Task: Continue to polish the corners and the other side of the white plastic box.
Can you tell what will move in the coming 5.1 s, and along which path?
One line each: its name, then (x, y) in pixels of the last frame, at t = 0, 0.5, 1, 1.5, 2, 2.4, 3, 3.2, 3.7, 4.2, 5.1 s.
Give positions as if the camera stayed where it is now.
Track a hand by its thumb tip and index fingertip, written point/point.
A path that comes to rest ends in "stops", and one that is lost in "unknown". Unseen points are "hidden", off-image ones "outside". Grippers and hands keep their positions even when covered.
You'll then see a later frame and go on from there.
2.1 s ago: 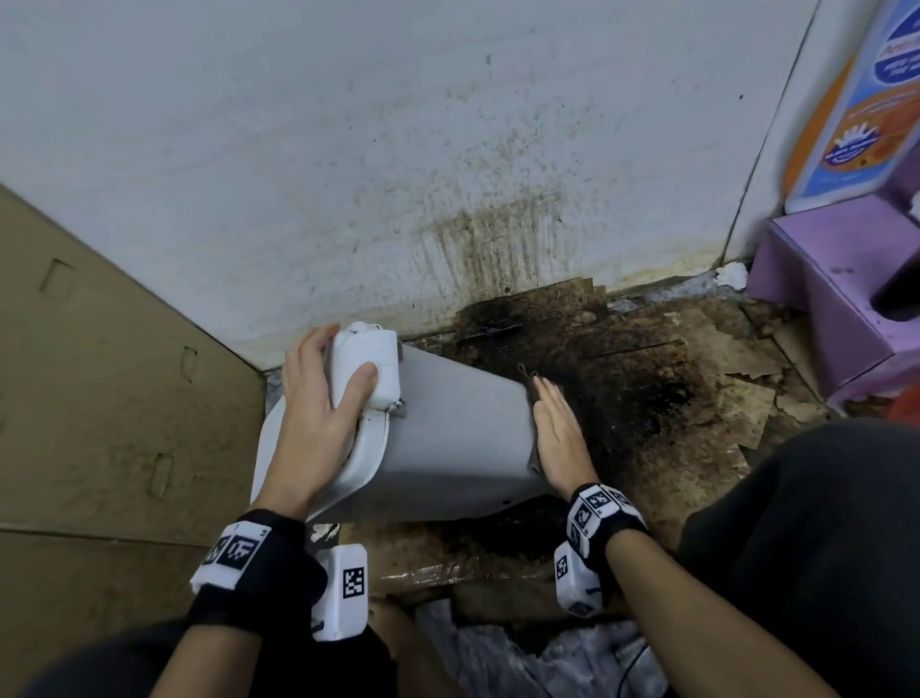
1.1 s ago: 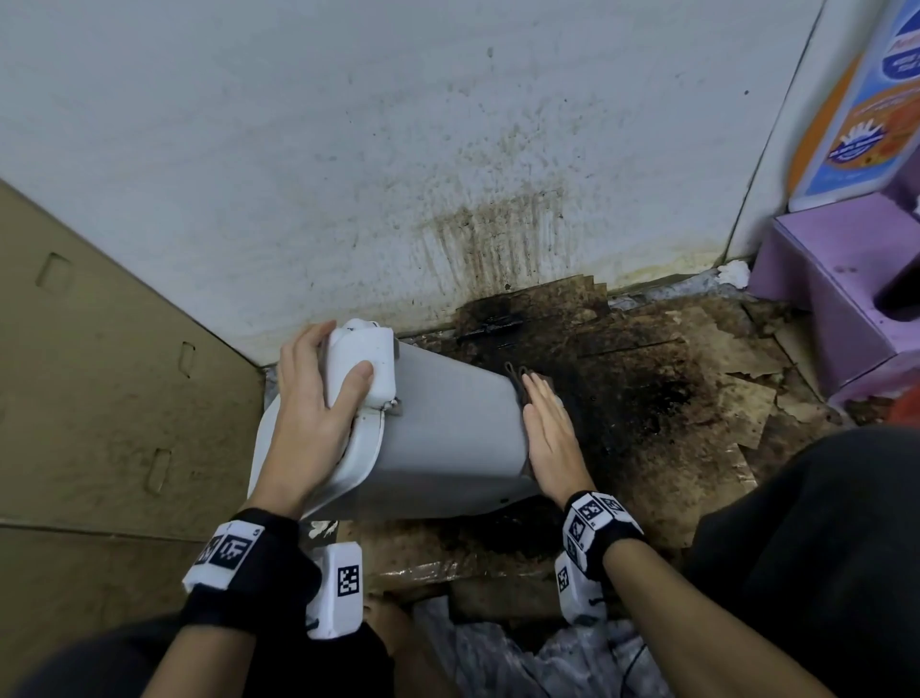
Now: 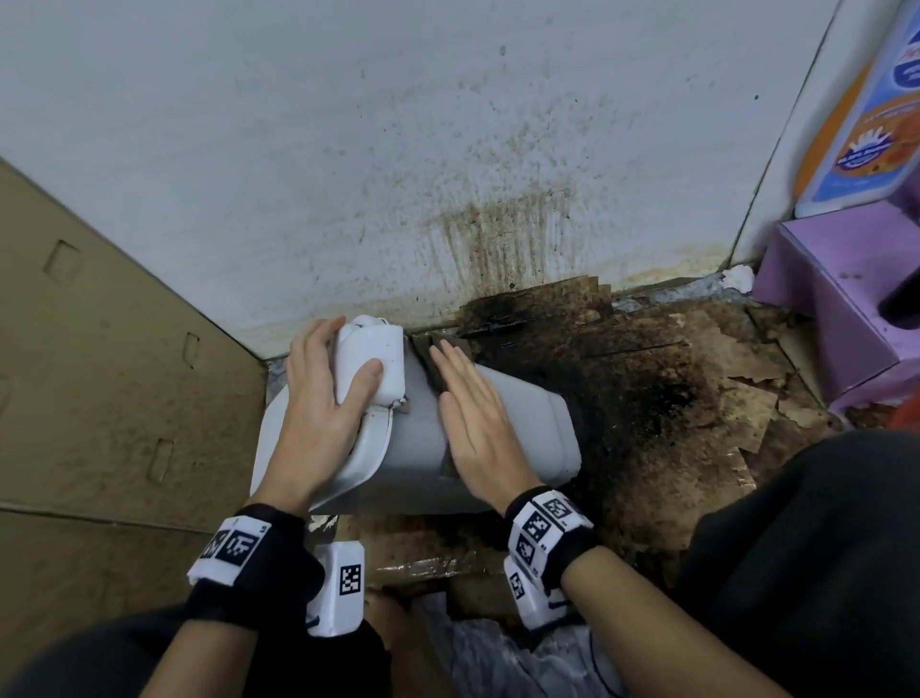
dark folded sandpaper sheet: (434, 381) (505, 392) (479, 391) (464, 386) (516, 401) (515, 399) (526, 402) (537, 406) (426, 383) (534, 407) (529, 412)
right hand: (449, 394)/(440, 351) (506, 395)/(506, 363) (490, 404)/(485, 365) (469, 395)/(471, 355) (523, 406)/(519, 374) (518, 402)/(521, 371) (532, 408)/(531, 378) (542, 412)/(544, 385) (438, 395)/(431, 349) (539, 414)/(542, 387) (527, 419)/(534, 387)

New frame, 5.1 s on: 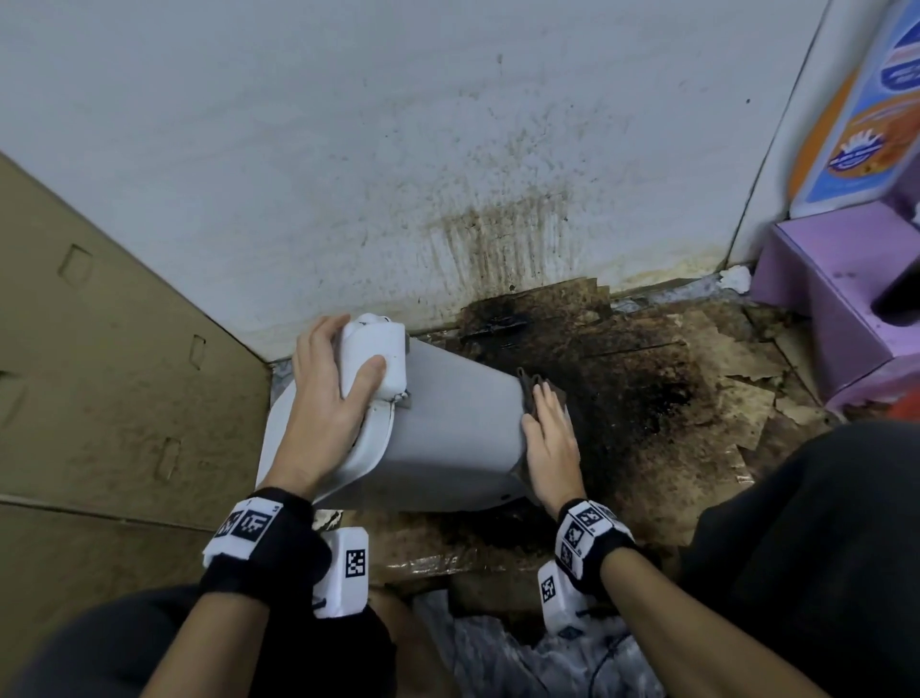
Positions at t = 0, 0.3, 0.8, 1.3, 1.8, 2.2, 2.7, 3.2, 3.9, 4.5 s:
white plastic lidded box: (414, 425) (417, 424) (420, 421) (421, 429) (419, 424) (431, 413) (491, 414) (510, 415) (520, 410) (517, 420)
dark folded sandpaper sheet: (528, 409) (443, 383) (481, 385) (446, 318) (447, 340) (509, 372) (617, 375) (624, 385) (465, 356) (566, 344)
left hand: (372, 357)/(349, 322) (389, 353)/(361, 319) (406, 346)/(382, 310) (428, 354)/(433, 307) (426, 347)/(426, 306) (458, 338)/(452, 291) (374, 376)/(359, 365) (408, 379)/(388, 370) stops
right hand: (525, 415)/(533, 385) (444, 398)/(450, 353) (496, 353)/(486, 330) (459, 332)/(453, 289) (458, 354)/(454, 305) (524, 313)/(521, 282) (640, 324)/(627, 300) (638, 343)/(632, 310) (462, 403)/(449, 349) (579, 361)/(582, 320)

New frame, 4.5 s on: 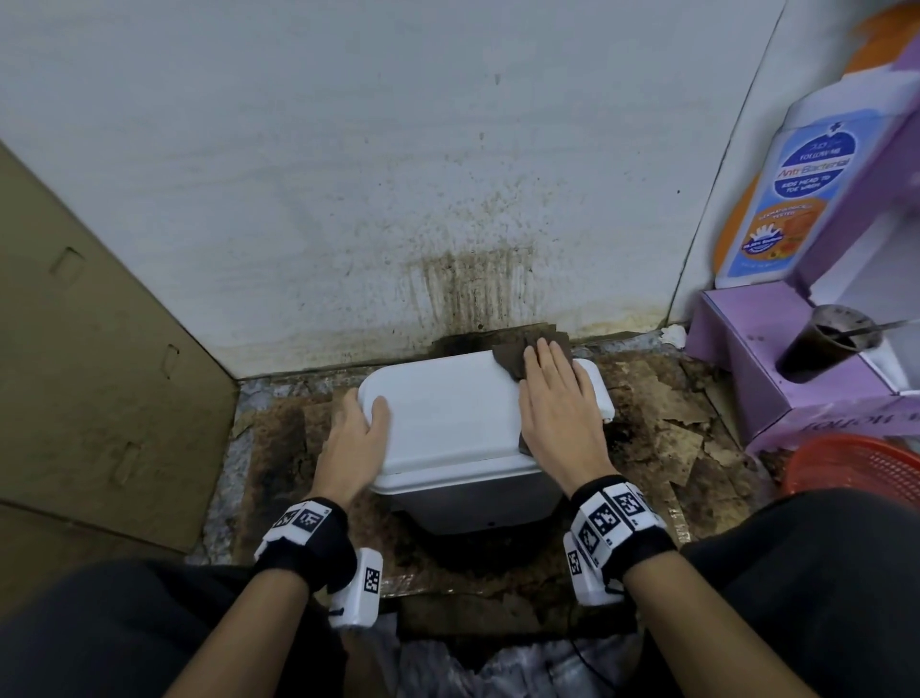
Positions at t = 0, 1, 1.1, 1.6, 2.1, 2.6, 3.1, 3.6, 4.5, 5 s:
dark folded sandpaper sheet: (520, 371) (474, 386) (470, 380) (501, 378) (585, 395) (596, 411) (587, 424) (581, 409) (570, 433) (567, 440)
left hand: (380, 397)/(363, 388) (379, 394)/(364, 386) (379, 394)/(364, 386) (381, 394)/(366, 384) (382, 394)/(363, 384) (389, 374)/(367, 366) (369, 364)/(357, 373) (370, 401)/(350, 428) (429, 392)/(426, 404) (451, 412)/(431, 412)
right hand: (529, 386)/(535, 353) (465, 390)/(487, 346) (465, 385)/(479, 342) (518, 389)/(510, 343) (597, 362)/(586, 354) (612, 376)/(598, 376) (601, 383)/(593, 381) (560, 358)/(560, 352) (546, 378)/(544, 369) (552, 387)/(545, 374)

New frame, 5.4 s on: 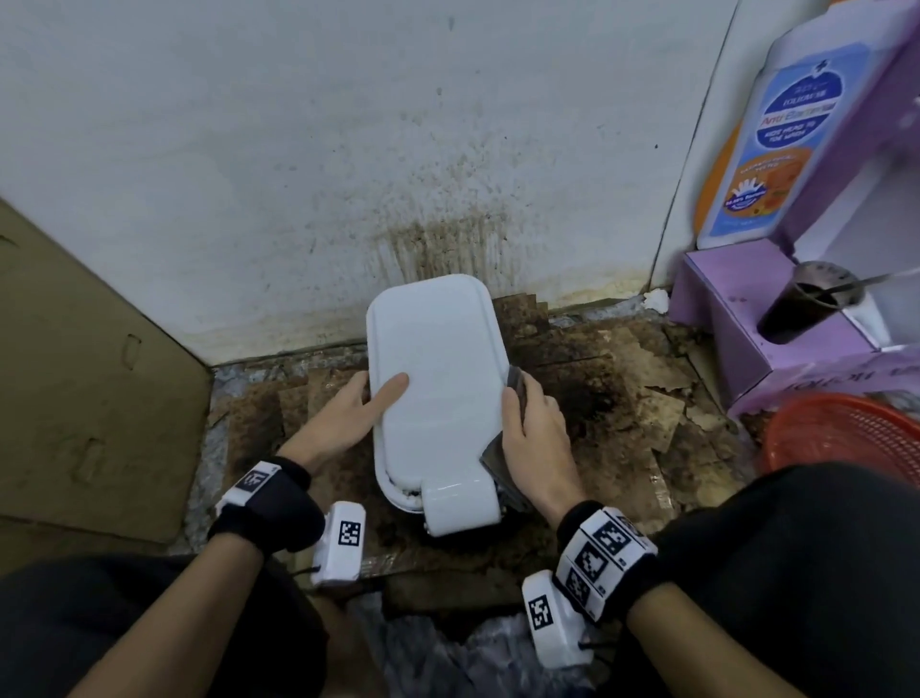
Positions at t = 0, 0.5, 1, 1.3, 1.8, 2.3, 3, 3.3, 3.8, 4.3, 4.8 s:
white plastic lidded box: (438, 400) (428, 406) (398, 418) (387, 421) (375, 419) (369, 410) (355, 414) stops
dark folded sandpaper sheet: (503, 443) (497, 449) (462, 433) (469, 435) (390, 425) (450, 450) (437, 445) (433, 444) (375, 427) (382, 420) (357, 425)
left hand: (407, 373)/(398, 368) (379, 371)/(337, 353) (405, 402)/(380, 363) (371, 403)/(349, 364) (345, 394)/(321, 364) (342, 396)/(316, 363) (306, 406)/(286, 375) (299, 407)/(280, 379) (311, 405)/(286, 375) stops
right hand: (510, 390)/(515, 369) (502, 390)/(495, 374) (464, 392)/(447, 383) (480, 409)/(472, 394) (399, 433)/(392, 395) (454, 438)/(456, 412) (444, 449)/(447, 419) (434, 450)/(445, 421) (378, 434)/(384, 400) (374, 430)/(401, 390) (369, 444)/(369, 399)

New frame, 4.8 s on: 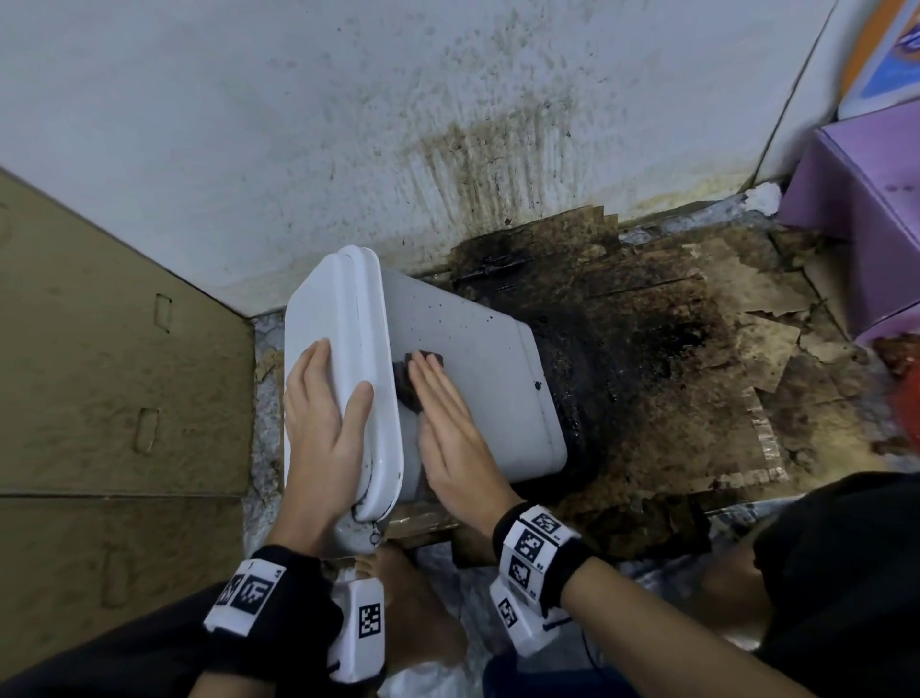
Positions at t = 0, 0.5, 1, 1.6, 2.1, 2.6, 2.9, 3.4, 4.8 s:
dark folded sandpaper sheet: (411, 396) (534, 434) (422, 397) (455, 390) (408, 344) (510, 361) (445, 347) (475, 345) (404, 398)
right hand: (428, 417)/(422, 363) (544, 419)/(545, 394) (433, 418)/(430, 370) (455, 399)/(460, 357) (403, 331)/(406, 286) (507, 337)/(514, 317) (443, 319)/(449, 292) (476, 332)/(479, 304) (415, 422)/(414, 372)

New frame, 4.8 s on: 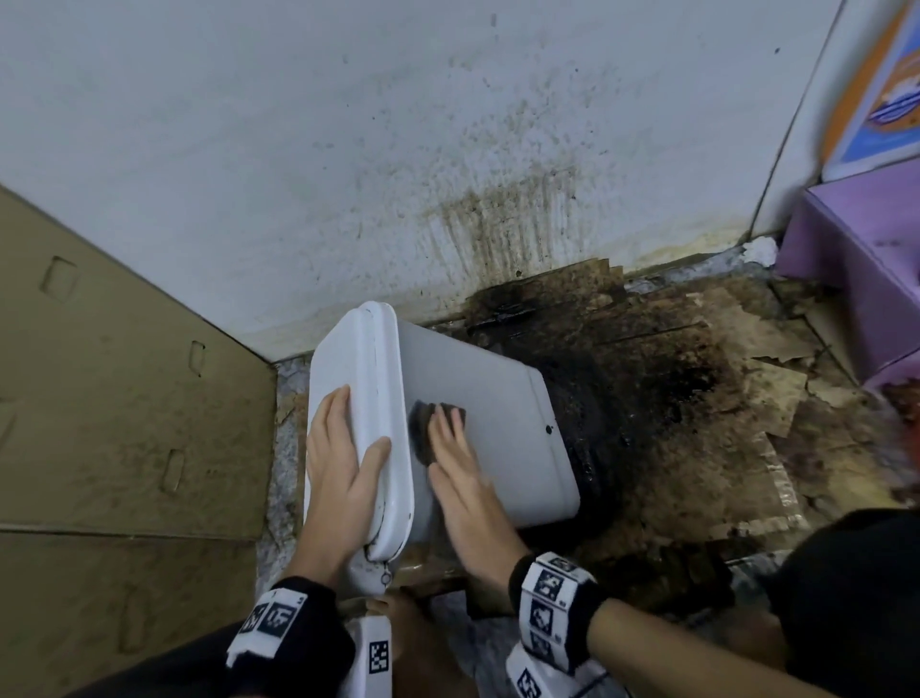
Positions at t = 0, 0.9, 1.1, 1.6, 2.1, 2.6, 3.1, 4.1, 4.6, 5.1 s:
dark folded sandpaper sheet: (425, 439) (441, 434) (436, 438) (498, 447) (495, 449) (421, 447) (435, 442) (439, 461) (444, 425) (530, 468)
left hand: (379, 438)/(345, 390) (383, 435)/(349, 388) (385, 438)/(350, 389) (381, 438)/(349, 390) (380, 438)/(347, 390) (381, 437)/(346, 390) (384, 436)/(346, 388) (406, 430)/(365, 380) (394, 434)/(355, 384) (397, 434)/(361, 384)
right hand: (435, 463)/(435, 415) (446, 455)/(447, 409) (456, 465)/(451, 418) (500, 465)/(503, 428) (505, 467)/(504, 426) (431, 475)/(426, 425) (447, 472)/(443, 422) (451, 456)/(444, 410) (465, 445)/(455, 401) (534, 465)/(537, 432)

